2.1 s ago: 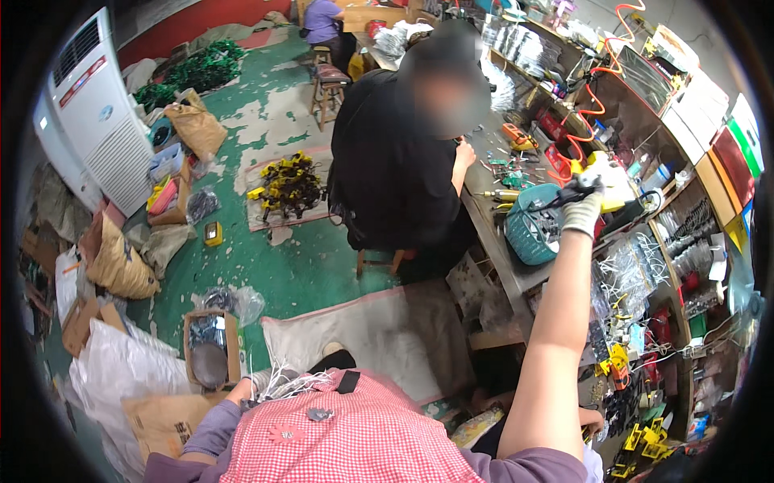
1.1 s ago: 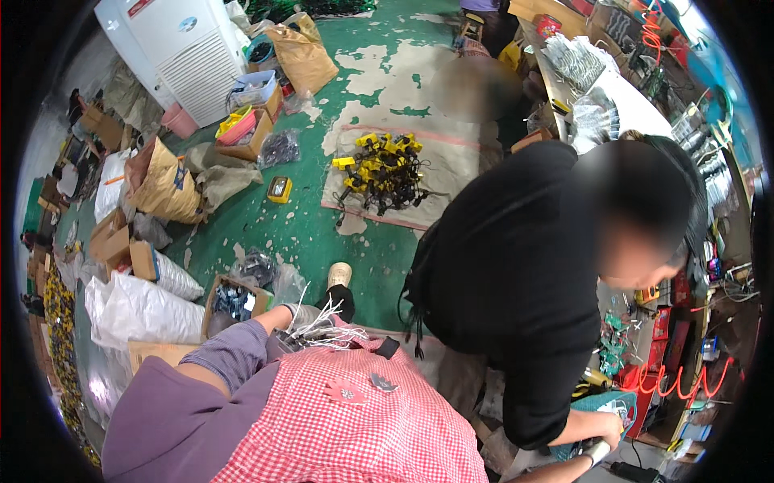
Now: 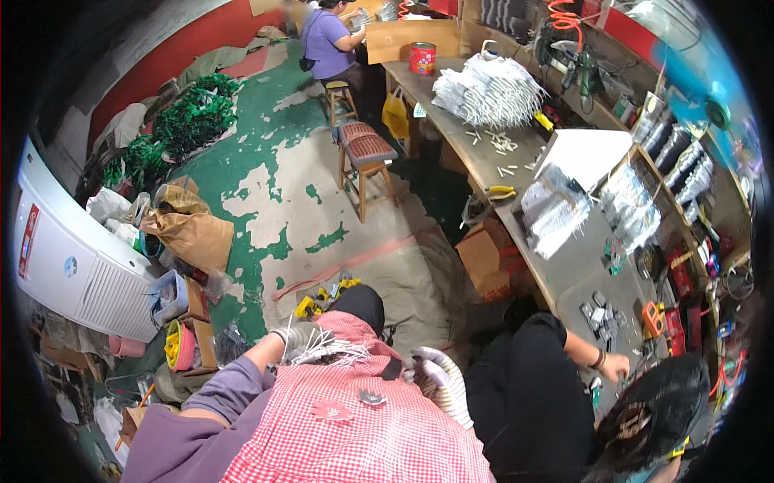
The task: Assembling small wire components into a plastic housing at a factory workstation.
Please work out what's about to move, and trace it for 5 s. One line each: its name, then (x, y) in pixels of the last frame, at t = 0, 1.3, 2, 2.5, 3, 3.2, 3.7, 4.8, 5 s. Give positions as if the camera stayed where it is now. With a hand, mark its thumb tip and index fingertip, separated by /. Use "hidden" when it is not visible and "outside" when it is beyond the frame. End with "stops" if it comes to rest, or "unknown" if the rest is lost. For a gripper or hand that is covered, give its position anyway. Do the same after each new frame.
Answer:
stack of wired metal plates in plastic wrap: (324, 350) (379, 128) (391, 90) (395, 69) (399, 60) (398, 63) (406, 51) (423, 48) (423, 54)
left hand: (318, 344)/(320, 345) (385, 152)/(384, 159) (403, 112)/(403, 118) (410, 98)/(408, 101) (398, 71)/(399, 79) (396, 74)/(398, 84) (403, 51)/(407, 57) (412, 58)/(422, 59) (414, 64)/(416, 63)
right hand: (429, 363)/(419, 353) (388, 114)/(387, 107) (399, 85)/(403, 78) (404, 74)/(410, 65) (402, 63)/(411, 62) (404, 62)/(416, 64) (408, 60)/(420, 68) (445, 93)/(447, 95) (439, 70)/(441, 74)

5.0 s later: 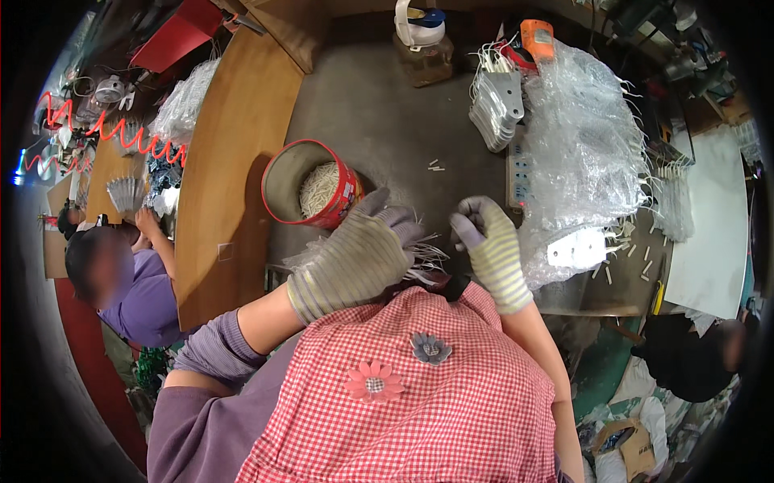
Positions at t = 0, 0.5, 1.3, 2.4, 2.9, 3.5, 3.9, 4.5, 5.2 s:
stack of wired metal plates in plastic wrap: (411, 256) (410, 256) (317, 265) stops
triangular metal plate with white wires: hidden hidden hidden hidden (349, 262) (345, 268) (351, 279) (286, 238) (294, 221)
left hand: (394, 270)/(392, 261) (399, 268)/(403, 257) (426, 259)/(426, 247) (425, 265)/(422, 251) (368, 285)/(340, 220) (367, 292)/(338, 230) (355, 279)/(356, 234) (267, 218)/(305, 212) (301, 220)/(284, 214)
right hand: (453, 217)/(456, 214) (451, 276)/(453, 254) (454, 258)/(462, 249) (447, 261)/(454, 225) (417, 261)/(412, 229) (402, 265)/(406, 237) (394, 285)/(389, 270) (489, 206)/(491, 191) (473, 217)/(477, 215)

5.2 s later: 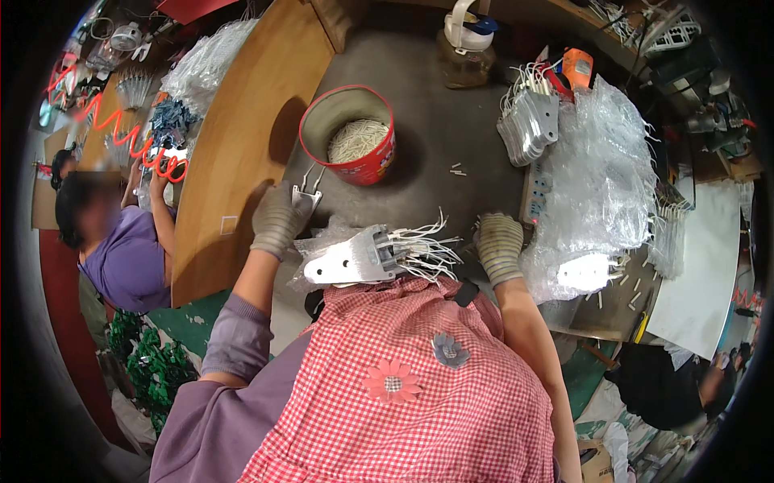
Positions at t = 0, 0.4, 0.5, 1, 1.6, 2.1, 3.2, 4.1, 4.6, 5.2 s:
left hand: (312, 202)/(294, 192) (442, 276)/(446, 263) (442, 278)/(443, 265) (456, 277)/(453, 269) (455, 271)/(454, 260) (453, 273)/(449, 262) (387, 279)/(372, 214) (421, 269)/(424, 252) (385, 286)/(362, 217) (375, 264)/(386, 225)
right hand: (483, 225)/(486, 224) (482, 226)/(489, 222) (483, 240)/(487, 236) (481, 265)/(485, 262) (500, 256)/(506, 238) (481, 266)/(493, 242) (429, 269)/(431, 245) (462, 269)/(468, 237) (413, 266)/(418, 246) (415, 284)/(418, 266)

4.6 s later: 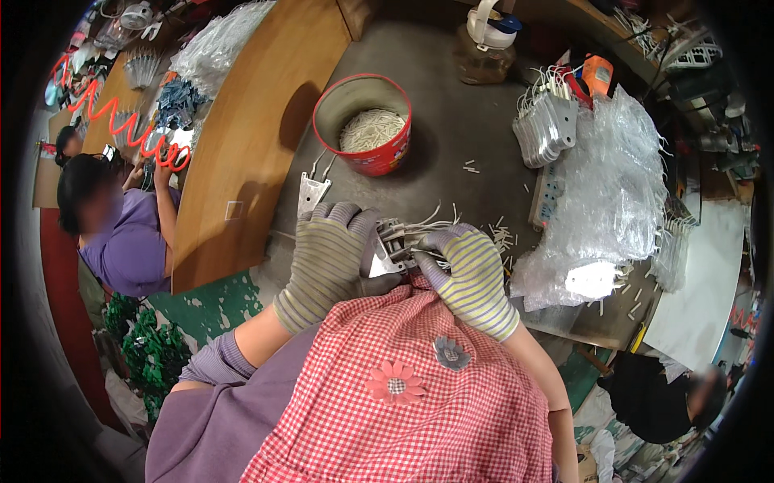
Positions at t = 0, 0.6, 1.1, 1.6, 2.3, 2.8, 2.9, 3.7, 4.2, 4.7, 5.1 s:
triangular metal plate with white wires: (382, 257) (386, 266) (377, 241) (311, 187) (312, 197) stops
left hand: (392, 281)/(372, 210) (384, 258)/(398, 220) (377, 246)/(375, 192) (323, 193)/(300, 175) (419, 267)/(419, 247) (448, 272)/(447, 257) (447, 275)/(448, 261) stops
right hand: (422, 262)/(429, 242) (424, 281)/(427, 263) (447, 262)/(451, 233) (510, 231)/(518, 214) (490, 223)/(495, 221) (468, 269)/(469, 256) (466, 269)/(470, 262) (486, 272)/(502, 237) (488, 269)/(502, 240) (483, 267)/(494, 242) (489, 269)/(495, 249)

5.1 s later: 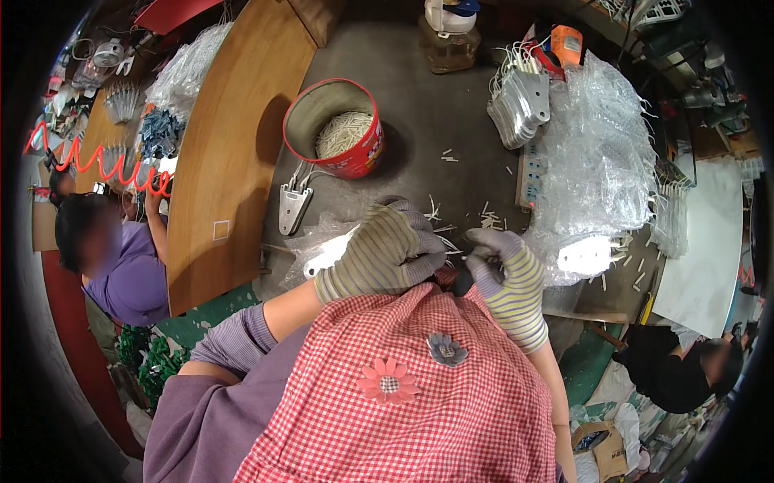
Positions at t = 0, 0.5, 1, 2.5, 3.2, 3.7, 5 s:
triangular metal plate with white wires: hidden hidden hidden (366, 249) (375, 265) (372, 248) hidden
left hand: (436, 269)/(434, 256) (434, 267)/(434, 255) (430, 277)/(429, 259) (381, 274)/(357, 205) (379, 299)/(383, 227) (394, 267)/(386, 215) (433, 251)/(438, 234)
right hand: (474, 258)/(478, 237) (478, 253)/(485, 221) (460, 264)/(463, 244) (408, 259)/(415, 248) (414, 279)/(415, 266) (475, 236)/(480, 231) (479, 241)/(476, 237)

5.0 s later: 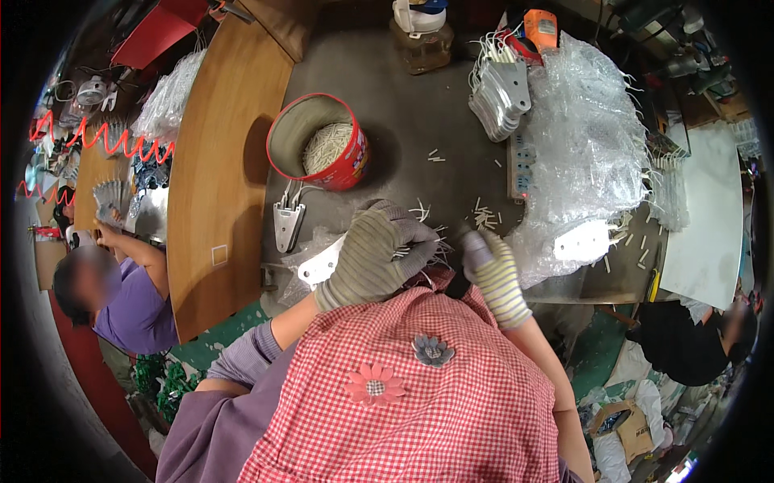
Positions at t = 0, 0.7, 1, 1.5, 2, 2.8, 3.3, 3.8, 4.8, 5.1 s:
left hand: (425, 256)/(428, 239) (319, 231)/(282, 194) (299, 223)/(278, 203) (412, 245)/(412, 230) (434, 259)/(432, 242) (439, 254)/(435, 241) (433, 259)/(433, 246) (436, 262)/(435, 246) (441, 267)/(435, 255) (427, 264)/(423, 253)
right hand: (472, 239)/(469, 236) (482, 202)/(493, 201) (476, 200)/(481, 196) (444, 241)/(447, 225) (470, 241)/(467, 242) (473, 246)/(482, 210) (472, 251)/(472, 221) (470, 250)/(467, 223) (460, 258)/(460, 233) (453, 257)/(455, 231)

